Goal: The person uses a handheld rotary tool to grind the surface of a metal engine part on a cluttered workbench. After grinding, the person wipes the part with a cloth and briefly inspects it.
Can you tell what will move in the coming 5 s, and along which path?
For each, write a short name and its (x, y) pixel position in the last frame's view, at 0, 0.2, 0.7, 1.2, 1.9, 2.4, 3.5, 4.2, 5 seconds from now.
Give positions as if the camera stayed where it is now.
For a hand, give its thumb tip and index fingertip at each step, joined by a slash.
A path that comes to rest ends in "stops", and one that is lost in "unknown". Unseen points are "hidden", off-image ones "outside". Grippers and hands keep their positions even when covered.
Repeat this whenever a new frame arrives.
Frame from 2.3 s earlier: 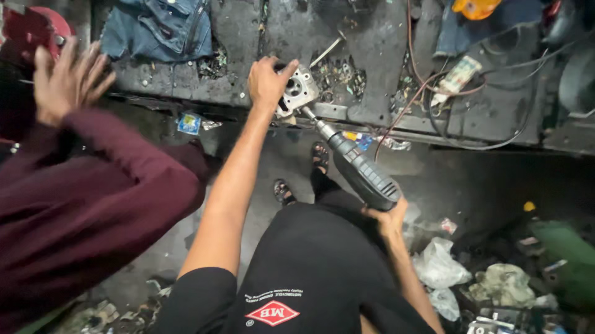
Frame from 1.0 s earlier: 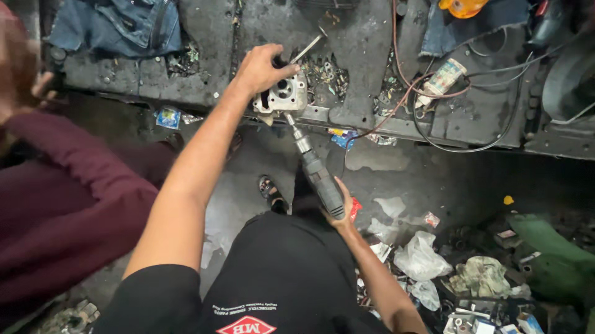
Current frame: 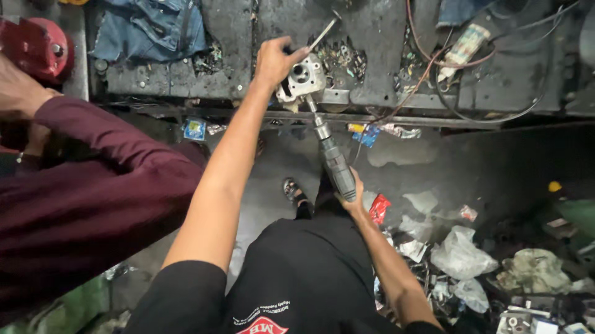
dark grey corded drill: (335, 162) (336, 162) (320, 169) (334, 167) (335, 167) (381, 128) (372, 141) (358, 148) (374, 153)
left hand: (308, 51)/(290, 48) (306, 54)/(289, 54) (302, 52)/(287, 57) (300, 45)/(283, 52) (288, 44)/(276, 51) (290, 47)/(278, 54) (293, 46)/(273, 41) (297, 40)/(286, 39) (320, 49)/(309, 46)
right hand: (335, 189)/(347, 163) (337, 184)/(349, 163) (338, 172)/(327, 166) (341, 197)/(356, 174) (338, 192)/(353, 170) (428, 163)/(407, 117) (386, 186)/(377, 172) (359, 193)/(378, 156) (391, 197)/(379, 173)

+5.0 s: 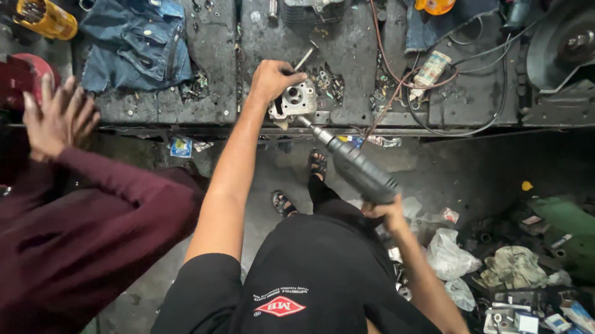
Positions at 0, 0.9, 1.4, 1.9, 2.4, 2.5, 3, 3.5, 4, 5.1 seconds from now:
dark grey corded drill: (360, 170) (378, 181) (361, 139) (310, 83) (289, 72) (321, 49) (369, 121) (414, 157) (379, 142) hidden
small silver cylinder head: (293, 99) (265, 98) (288, 107) (292, 112) (298, 110) (295, 109) (294, 106) (292, 93) (301, 89) (304, 92)
left hand: (305, 77)/(293, 74) (256, 87)/(243, 83) (309, 133)/(259, 98) (313, 134)/(268, 102) (316, 134)/(271, 102) (316, 133)/(270, 101) (315, 129)/(269, 96) (301, 118)/(274, 84) (302, 118)/(271, 94) (311, 122)/(284, 77)
right hand: (378, 210)/(365, 189) (401, 235)/(390, 202) (396, 178)/(384, 134) (357, 72)/(309, 55) (330, 29)/(286, 15) (382, 26)/(335, 7) (404, 162)/(386, 114) (435, 217)/(419, 194) (409, 194)/(391, 174) unknown

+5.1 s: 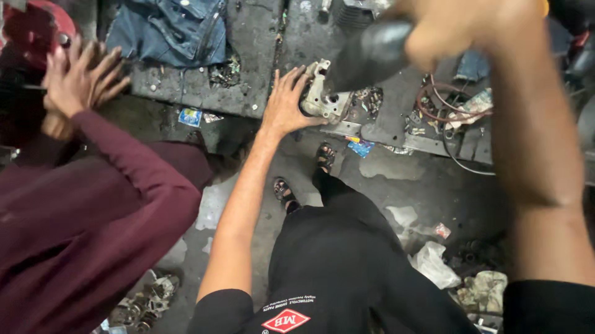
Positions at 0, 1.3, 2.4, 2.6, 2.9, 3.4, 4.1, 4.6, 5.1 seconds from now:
dark grey corded drill: hidden (338, 51) (428, 171) (420, 172) (413, 165) (397, 144) (374, 153) (351, 163) (429, 167)
small silver cylinder head: (325, 93) (330, 94) (300, 73) (302, 75) (306, 82) (324, 101) (333, 96) (333, 96) (315, 69)
left hand: (324, 123)/(307, 70) (319, 120)/(305, 72) (368, 158)/(360, 141) (314, 106)/(285, 57) (321, 107)/(278, 60) (322, 130)/(302, 75) (329, 128)/(311, 77) (310, 108)/(311, 78) (325, 100)/(306, 74)

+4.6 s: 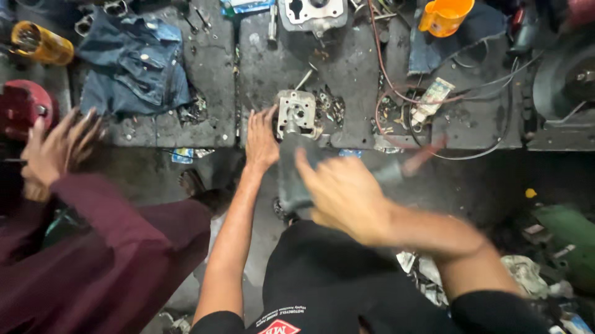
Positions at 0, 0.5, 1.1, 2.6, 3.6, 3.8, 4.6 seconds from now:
dark grey corded drill: (297, 172) (392, 160) (383, 170) (371, 179) (363, 182) (357, 174) (346, 185)
small silver cylinder head: (297, 114) (268, 95) (297, 104) (266, 109) (283, 121) stops
left hand: (281, 130)/(272, 103) (286, 120)/(262, 101) (297, 80)/(290, 71) (274, 82)/(268, 80) (297, 98)/(289, 91) (298, 93)/(292, 85) (299, 99)/(293, 92)
right hand: (318, 203)/(304, 146) (410, 214)/(401, 192) (404, 218)/(393, 201) (398, 229)/(386, 209) (384, 226)/(371, 204) (372, 215)/(363, 199) (366, 218)/(365, 185)

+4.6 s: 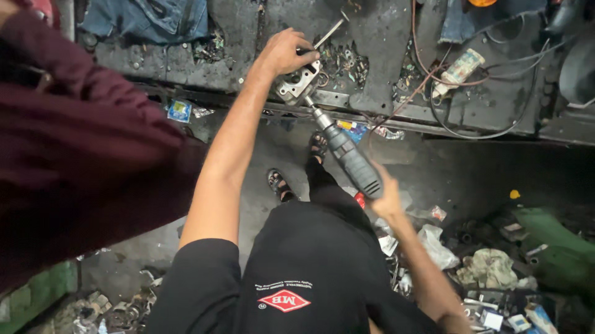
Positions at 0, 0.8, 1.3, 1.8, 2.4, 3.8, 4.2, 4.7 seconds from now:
dark grey corded drill: (350, 158) (354, 112) (375, 180) (365, 164) (335, 166) (344, 158) (331, 164) (334, 163)
left hand: (316, 58)/(310, 51) (319, 57)/(311, 49) (319, 66)/(314, 59) (323, 58)/(314, 54) (319, 61)/(310, 55) (321, 49)/(310, 44) (323, 43)/(311, 41) (320, 46)/(311, 42)
right hand: (364, 194)/(369, 159) (396, 133)/(386, 97) (397, 219)/(393, 194) (377, 208)/(374, 187) (332, 201)/(333, 188) (342, 197)/(345, 186) (338, 205)/(353, 174) (344, 204)/(357, 172)

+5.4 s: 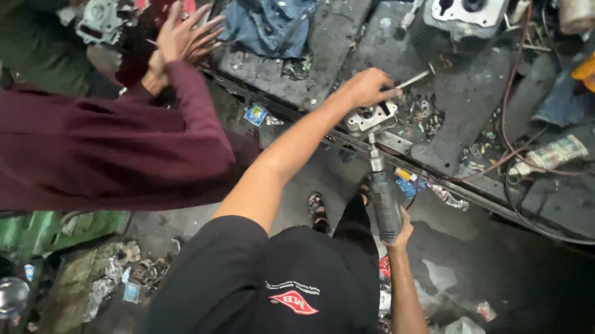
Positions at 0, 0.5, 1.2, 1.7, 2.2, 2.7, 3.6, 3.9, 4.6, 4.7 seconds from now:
dark grey corded drill: (383, 199) (378, 202) (403, 204) (375, 209) (370, 205) (362, 207) (374, 205) (377, 207) (353, 206) (356, 206)
left hand: (400, 96)/(389, 92) (392, 101)/(384, 96) (392, 102)/(388, 96) (386, 94)/(379, 89) (392, 97)/(383, 92) (392, 98)/(384, 92) (394, 93)/(386, 88) (399, 93)/(392, 87) stops
right hand: (382, 216)/(399, 201) (372, 230)/(382, 218) (410, 244)/(422, 215) (363, 236)/(383, 219) (359, 227)/(380, 211) (381, 213)/(367, 206) (364, 238)/(388, 220) (372, 240)/(396, 219) (349, 257)/(373, 227) (352, 256)/(374, 226)

